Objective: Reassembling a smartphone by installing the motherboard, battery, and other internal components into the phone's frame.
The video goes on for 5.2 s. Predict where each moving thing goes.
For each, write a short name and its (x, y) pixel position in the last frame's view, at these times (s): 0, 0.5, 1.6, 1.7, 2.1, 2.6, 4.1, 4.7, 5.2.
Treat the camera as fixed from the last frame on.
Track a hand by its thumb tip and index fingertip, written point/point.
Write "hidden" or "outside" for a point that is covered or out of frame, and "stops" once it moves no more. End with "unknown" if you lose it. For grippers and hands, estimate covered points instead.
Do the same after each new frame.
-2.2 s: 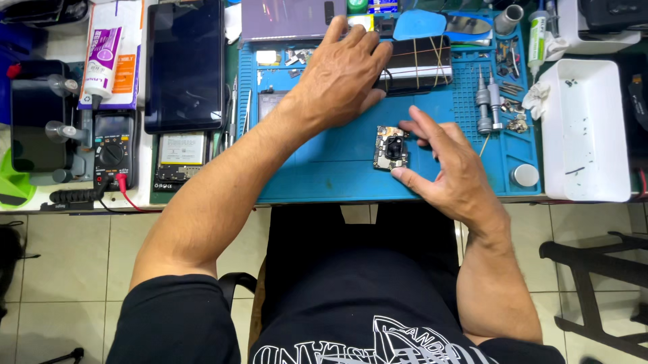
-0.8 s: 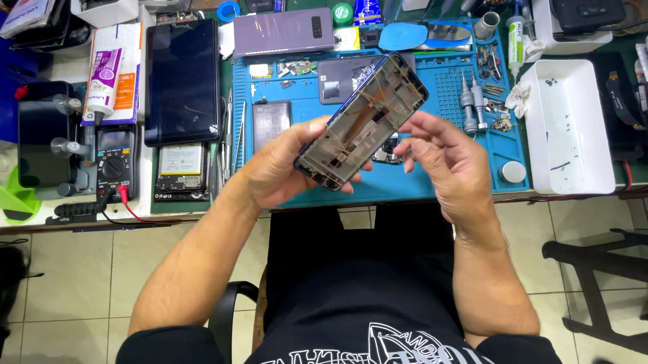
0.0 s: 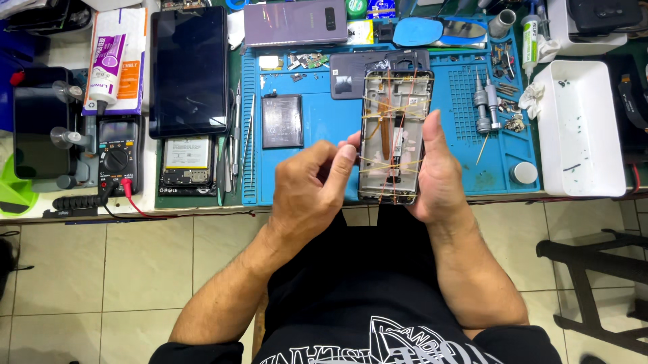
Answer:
smartphone frame with screen: (395, 136) (384, 170) (388, 187) (393, 182) (390, 193) (396, 188) (422, 123) (383, 113) (383, 122)
yellow rubber band: (396, 116) (385, 147) (376, 166) (382, 159) (373, 144) (355, 129) (234, 105) (231, 104) (228, 104)
yellow rubber band: (391, 166) (383, 196) (399, 212) (404, 207) (406, 216) (411, 211) (409, 149) (371, 139) (370, 152)
red rubber band: (402, 136) (388, 178) (391, 187) (397, 181) (394, 191) (400, 187) (424, 124) (385, 114) (383, 122)
left hand: (359, 151)/(357, 176) (377, 112)/(373, 115) (350, 126)/(345, 133) (344, 129)/(341, 137) (353, 117)/(355, 126) (350, 107)/(350, 117) (222, 87)/(232, 92) (228, 99)/(230, 97) (328, 124)/(338, 125)
right hand: (438, 112)/(356, 129) (406, 157)/(360, 165) (404, 168)/(355, 180) (415, 155)/(356, 167) (414, 158)/(352, 178) (419, 154)/(362, 174) (470, 106)/(404, 86) (421, 93)/(365, 80) (419, 104)/(354, 96)

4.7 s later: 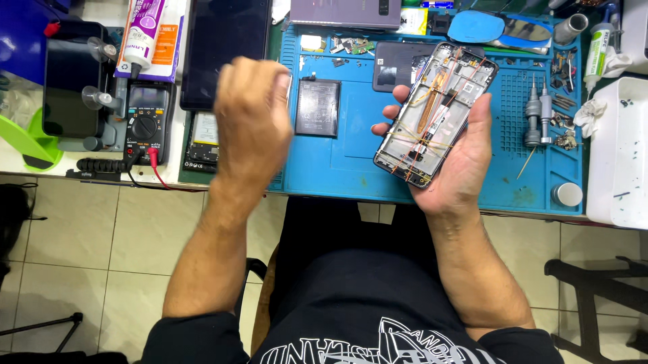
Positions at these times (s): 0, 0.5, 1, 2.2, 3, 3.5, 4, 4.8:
smartphone frame with screen: (435, 114) (434, 123) (431, 128) (461, 117) (458, 124) (458, 129) (430, 146) (410, 191)
yellow rubber band: (421, 142) (420, 155) (417, 162) hidden (275, 88) stops
red rubber band: (436, 115) (434, 124) (431, 129) (461, 119) (458, 123) (458, 130) (434, 147) (401, 160)
left hand: (271, 78)/(274, 77) (381, 120)/(391, 122) (390, 134)/(381, 153) (284, 100)/(287, 104) (412, 161)/(405, 166) (392, 168)/(387, 178) (385, 141)/(375, 157) (386, 105)/(382, 117)
right hand: (487, 98)/(421, 76) (482, 110)/(407, 92) (480, 107)/(404, 99) (524, 109)/(453, 72) (514, 120)/(433, 87) (521, 115)/(429, 99) (482, 117)/(407, 108) (398, 196)/(373, 191)

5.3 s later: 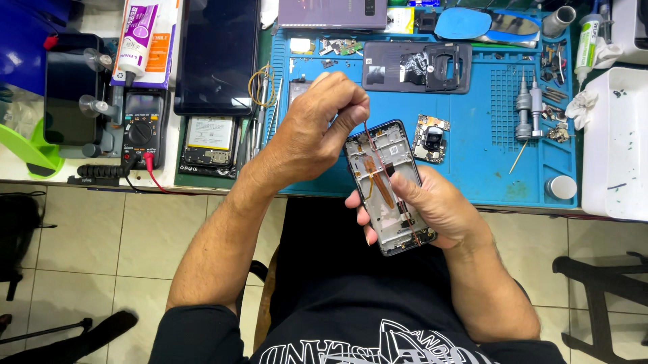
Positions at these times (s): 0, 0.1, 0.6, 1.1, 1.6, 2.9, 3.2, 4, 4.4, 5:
smartphone frame with screen: (390, 188) (390, 189) (369, 204) (377, 161) (374, 148) (414, 151) (438, 136) (439, 146) (469, 116) (451, 95)
red rubber band: (377, 157) (376, 157) (392, 162) (411, 210) hidden hidden hidden hidden hidden hidden
left hand: (364, 108)/(360, 118) (366, 104)/(360, 116) (398, 123)/(385, 139) (338, 107)/(350, 134) (323, 97)/(337, 123) (380, 88)/(370, 125) (380, 122)/(390, 124) (405, 133)/(407, 127) (452, 192)/(411, 121) (412, 139)/(429, 120)
right hand: (390, 182)/(359, 188) (404, 175)/(358, 183) (384, 164)/(339, 213) (410, 109)/(336, 153) (426, 103)/(401, 143) (455, 115)/(378, 130) (482, 112)/(409, 113) (484, 128)/(430, 118) (512, 125)/(451, 90) (488, 119)/(474, 92)

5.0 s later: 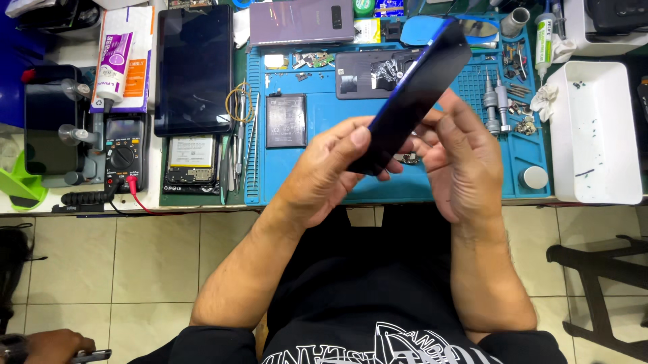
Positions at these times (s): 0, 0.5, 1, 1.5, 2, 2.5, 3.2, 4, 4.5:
smartphone frame with screen: (410, 98) (397, 109) (393, 115) (374, 88) (338, 128) (354, 161) (375, 161) stops
motherboard with camera module: (408, 157) (408, 157) (408, 157) (408, 157) (403, 144) (433, 138) (448, 145) (409, 150) (401, 157)
left hand: (374, 142)/(394, 123) (345, 119)/(398, 129) (344, 119)/(405, 133) (340, 129)/(355, 114) (319, 168)/(308, 114) (331, 190)/(341, 136) (356, 186)/(366, 134) (370, 184)/(365, 135) (367, 181)/(362, 136)
right hand: (446, 118)/(433, 94) (417, 131)/(432, 87) (420, 129)/(429, 96) (448, 118)/(454, 89) (412, 173)/(413, 103) (436, 164)/(449, 90) (460, 172)/(465, 104) (436, 182)/(427, 111) (438, 188)/(417, 112)

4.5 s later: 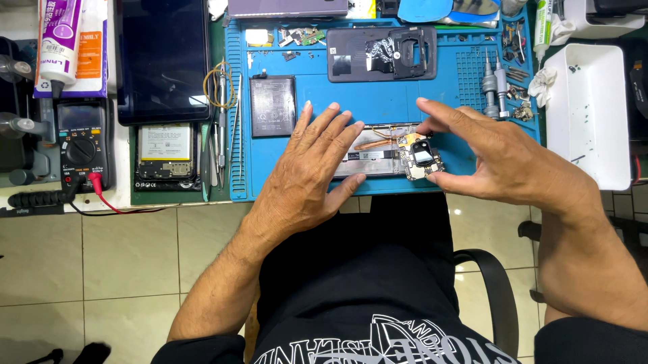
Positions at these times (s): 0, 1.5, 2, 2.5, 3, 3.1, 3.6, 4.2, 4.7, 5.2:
motherboard with camera module: (420, 157) (417, 151) (418, 151) (418, 152) (424, 151) (428, 151) (433, 149) (436, 151) stops
left hand: (365, 174)/(360, 125) (379, 122)/(378, 129) (372, 129)/(375, 123) (392, 160)/(393, 124) (409, 174)/(408, 125) (409, 174)/(410, 126) (407, 170)/(404, 133) (401, 172)/(394, 133) (411, 173)/(413, 128) (409, 170)/(404, 138)
right hand: (438, 180)/(419, 99) (423, 176)/(419, 99) (422, 176)/(419, 101) (421, 175)/(420, 102) (420, 177)/(426, 98) (421, 176)/(428, 98) (421, 178)/(437, 94) (423, 175)/(429, 115) (423, 178)/(437, 99) (428, 184)/(456, 93)

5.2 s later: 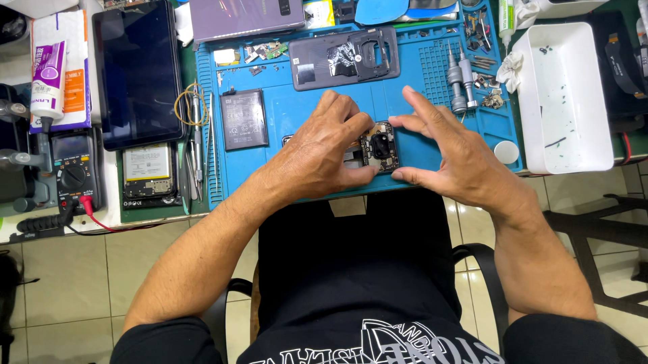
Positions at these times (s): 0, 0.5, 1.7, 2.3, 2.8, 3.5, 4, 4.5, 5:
left hand: (374, 169)/(365, 137) (376, 167)/(368, 136) (380, 173)/(372, 123) (386, 196)/(372, 144) (383, 187)/(371, 149) (380, 185)/(372, 152) (378, 178)/(373, 153) stops
right hand: (398, 181)/(408, 89) (401, 175)/(401, 94) (402, 172)/(380, 154) (398, 174)/(384, 141) (397, 173)/(385, 147) (402, 173)/(390, 164) (409, 154)/(411, 158) (402, 159)/(402, 162) (402, 160)/(407, 168)

